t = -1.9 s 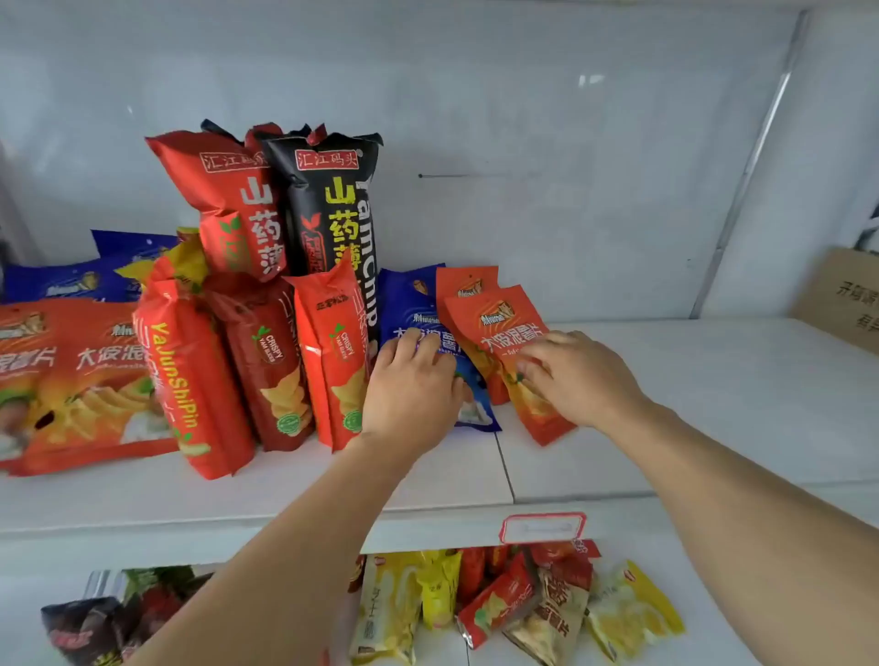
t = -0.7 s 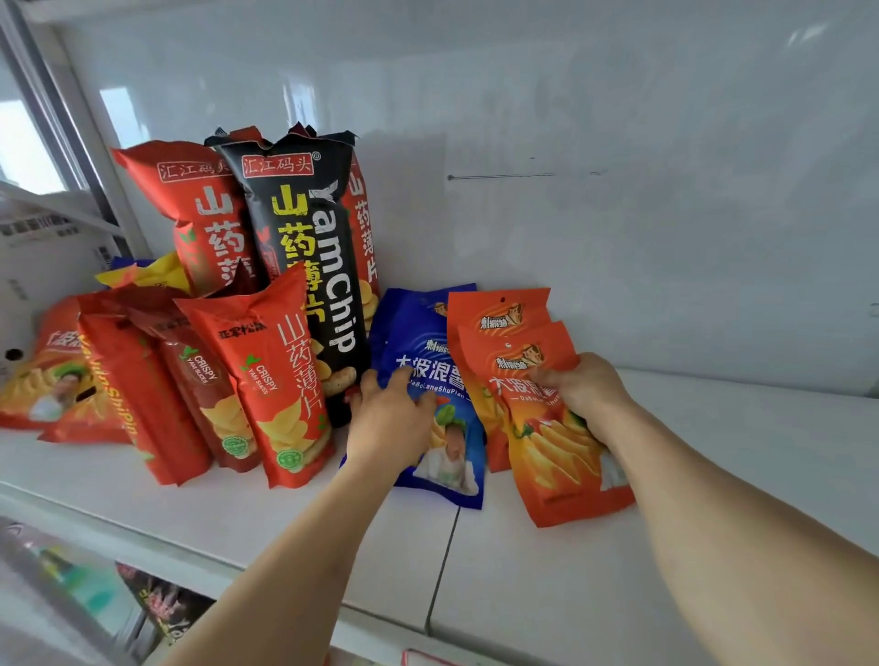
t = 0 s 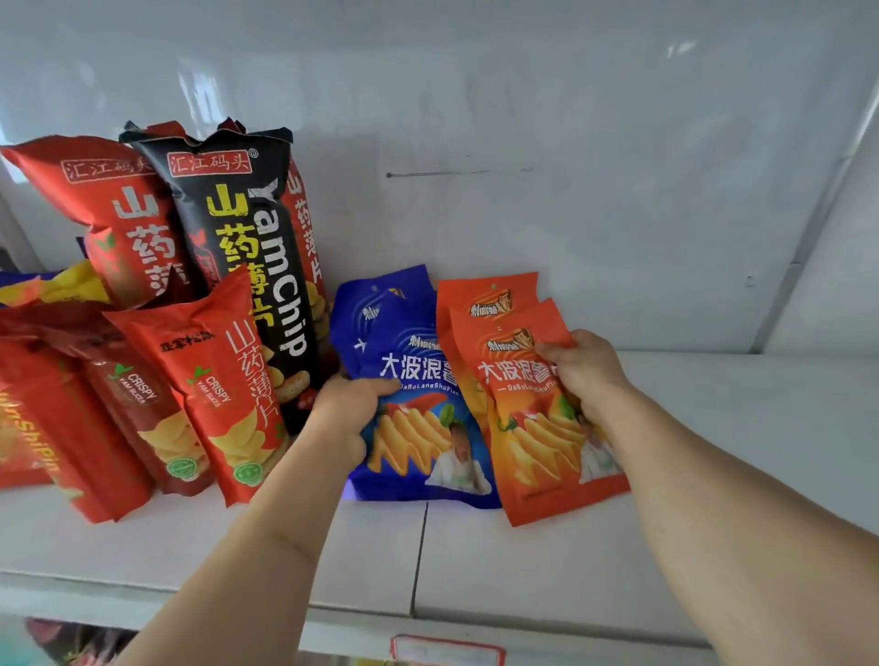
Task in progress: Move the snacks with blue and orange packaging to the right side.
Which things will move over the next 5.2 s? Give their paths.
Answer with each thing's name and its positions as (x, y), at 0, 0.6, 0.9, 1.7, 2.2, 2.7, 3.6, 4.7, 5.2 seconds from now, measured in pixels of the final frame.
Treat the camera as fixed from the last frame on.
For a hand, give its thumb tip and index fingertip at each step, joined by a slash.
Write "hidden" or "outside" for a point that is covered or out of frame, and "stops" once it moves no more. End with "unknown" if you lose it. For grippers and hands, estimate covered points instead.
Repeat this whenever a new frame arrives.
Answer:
blue wavy chip bags: (412, 398) (614, 404) (732, 391) (795, 400) (805, 391) stops
orange wavy chip bags: (533, 401) (757, 398) outside outside stops
orange wavy chip bags: (16, 446) (16, 446) (16, 446) (16, 446) (16, 446) (16, 446) (16, 446) (35, 422) (101, 426)
left hand: (402, 384)/(385, 383) (598, 363)/(599, 384) (718, 347)/(719, 366) (803, 355)/(737, 350) (681, 420)/(696, 428) (482, 525)/(491, 542) outside outside outside
right hand: (532, 337)/(542, 343) (780, 324)/(794, 335) outside outside (784, 391)/(772, 390) (592, 492)/(574, 477) outside outside/(62, 364) (67, 366)/(60, 372)

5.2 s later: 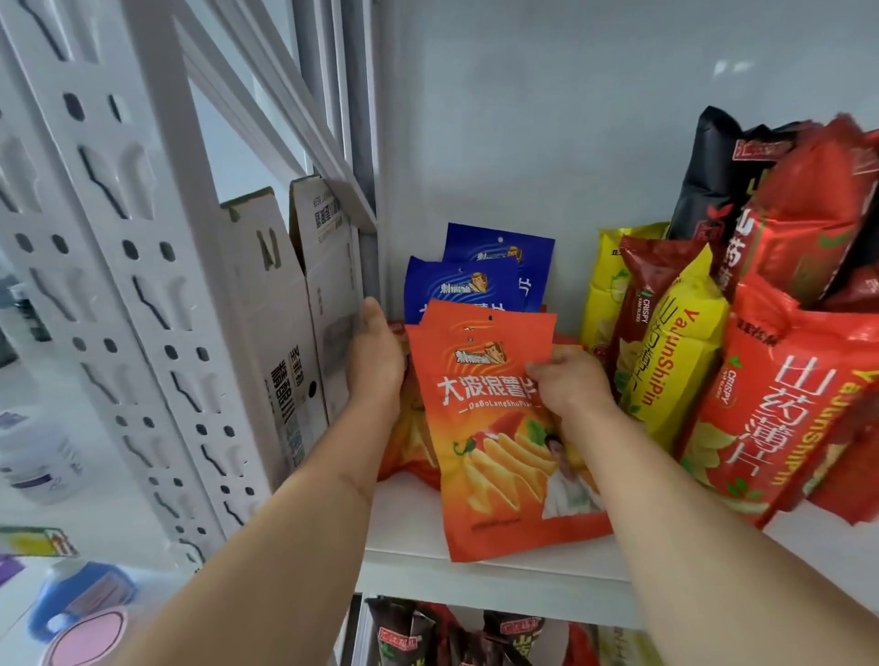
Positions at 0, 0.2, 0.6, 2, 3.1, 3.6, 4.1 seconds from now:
blue wavy chip bags: (478, 275) (484, 274) (494, 289) (483, 356) outside outside outside
orange wavy chip bags: (494, 426) (515, 424) (521, 426) (583, 613) outside outside outside
left hand: (362, 293)/(403, 328) (418, 281)/(429, 313) (470, 299)/(467, 313) (445, 335)/(446, 345) outside outside outside
right hand: (521, 362)/(522, 369) (564, 362)/(569, 369) (571, 377)/(575, 388) (641, 508)/(629, 521) outside outside outside

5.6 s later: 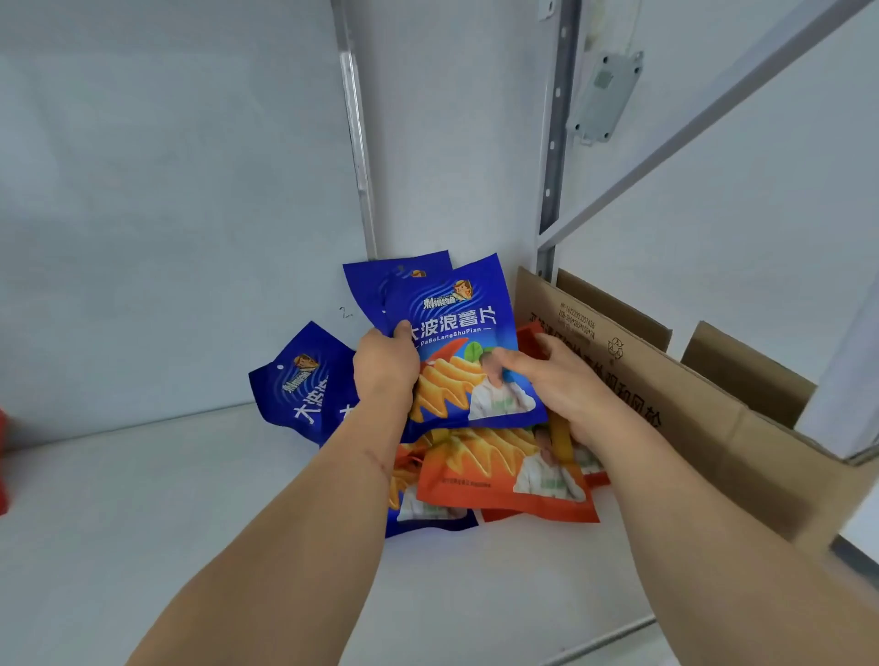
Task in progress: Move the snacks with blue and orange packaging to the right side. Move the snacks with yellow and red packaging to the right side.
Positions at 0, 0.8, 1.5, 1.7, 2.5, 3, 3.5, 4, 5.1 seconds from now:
blue wavy chip bags: (450, 341) (403, 324) stops
small red snack packets: outside outside outside outside outside outside (3, 515) (33, 520) (115, 486)
left hand: (404, 318)/(397, 339) (342, 329)/(325, 327) outside outside outside outside outside outside outside
right hand: (494, 345)/(532, 332) (449, 338)/(459, 302) (5, 557)/(17, 545) outside outside outside outside/(14, 456) (16, 472)/(42, 468) (102, 437)/(133, 441)

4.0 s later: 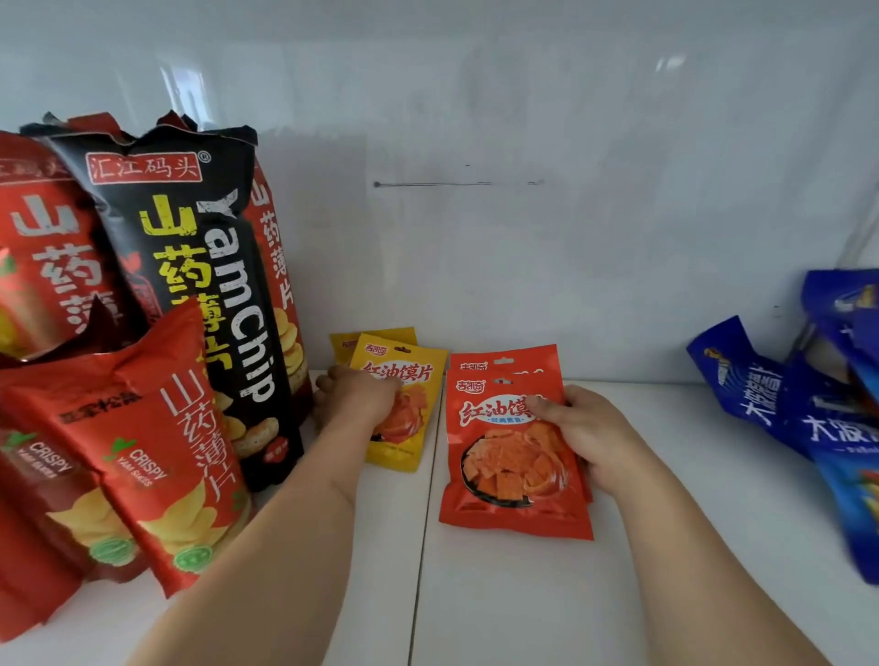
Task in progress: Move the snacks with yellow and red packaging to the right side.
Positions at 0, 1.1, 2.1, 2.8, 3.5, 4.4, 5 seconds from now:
small red snack packets: (514, 442) (576, 432) (613, 426) stops
small yellow snack packets: (396, 398) (450, 388) (517, 433) stops
left hand: (399, 376)/(336, 375) (439, 347)/(429, 353) (448, 496)/(435, 507) outside outside outside outside
right hand: (518, 398)/(520, 400) (588, 387)/(591, 396) (526, 504)/(532, 501) outside outside outside/(1, 413) outside

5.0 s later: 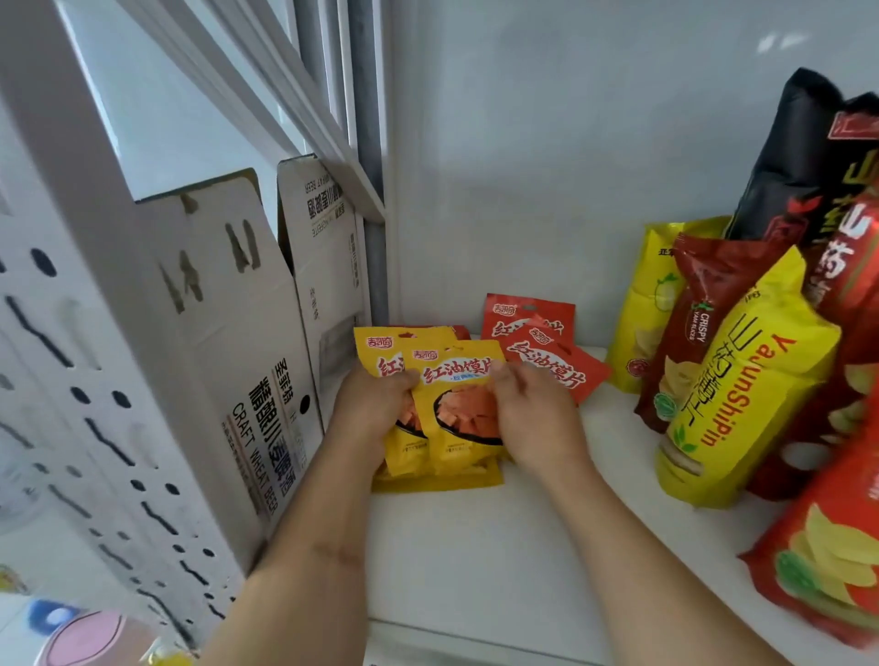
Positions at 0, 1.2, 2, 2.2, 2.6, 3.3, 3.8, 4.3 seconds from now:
small yellow snack packets: (437, 405) (428, 419) (421, 417) (424, 415) (428, 419) (455, 564) outside outside
small red snack packets: (538, 343) (516, 350) (434, 323) (443, 316) (476, 316) (525, 359) (641, 564) outside
left hand: (418, 371)/(415, 366) (389, 386)/(390, 376) (372, 384)/(377, 376) (374, 382)/(378, 376) (386, 381)/(386, 375) (402, 486)/(407, 465) outside outside
right hand: (497, 361)/(494, 378) (527, 352)/(537, 348) (450, 349)/(454, 342) (457, 343)/(462, 334) (492, 333)/(496, 325) (540, 384)/(552, 377) (696, 600)/(711, 589) outside

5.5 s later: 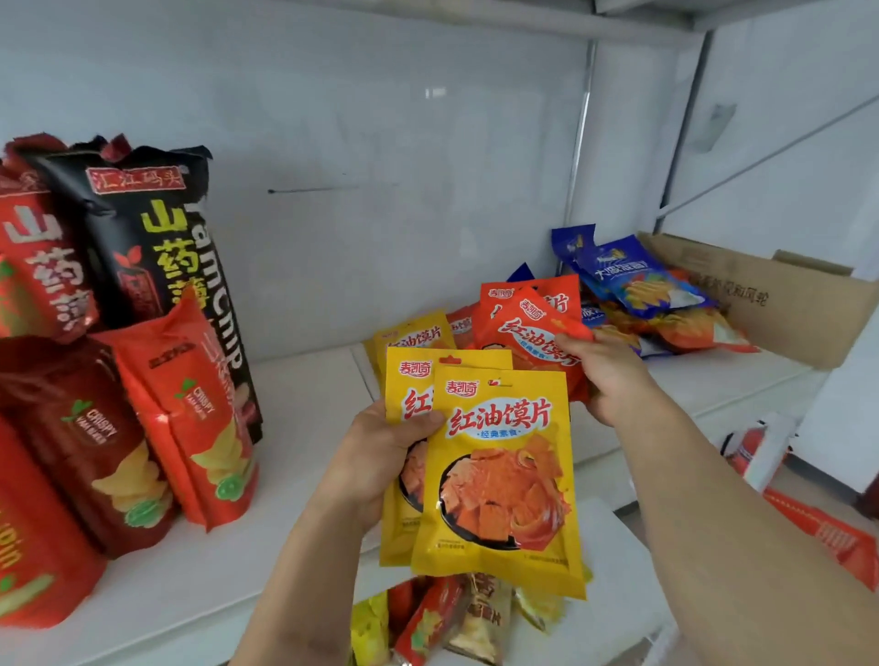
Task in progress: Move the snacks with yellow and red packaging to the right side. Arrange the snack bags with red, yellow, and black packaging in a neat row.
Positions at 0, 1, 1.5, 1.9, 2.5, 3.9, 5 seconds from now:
small yellow snack packets: (483, 467) (509, 349) (516, 357) stops
small red snack packets: (533, 327) (508, 297) stops
bright red YaJunShiPin bag: (30, 529) (30, 529) (30, 529) (30, 529) (30, 529) outside outside
dark red yam chip bag: (96, 446) (96, 446) (96, 446) (96, 446) (96, 446) (96, 446) (38, 473)
left hand: (446, 416)/(448, 405) (474, 326)/(460, 322) (472, 323)/(431, 310) (441, 361)/(428, 371) (273, 470)/(269, 477) outside outside
right hand: (546, 334)/(552, 334) (543, 287)/(540, 291) (524, 317)/(520, 315) (473, 346)/(469, 342) (324, 429)/(324, 419) (38, 389)/(57, 322) outside/(70, 440)

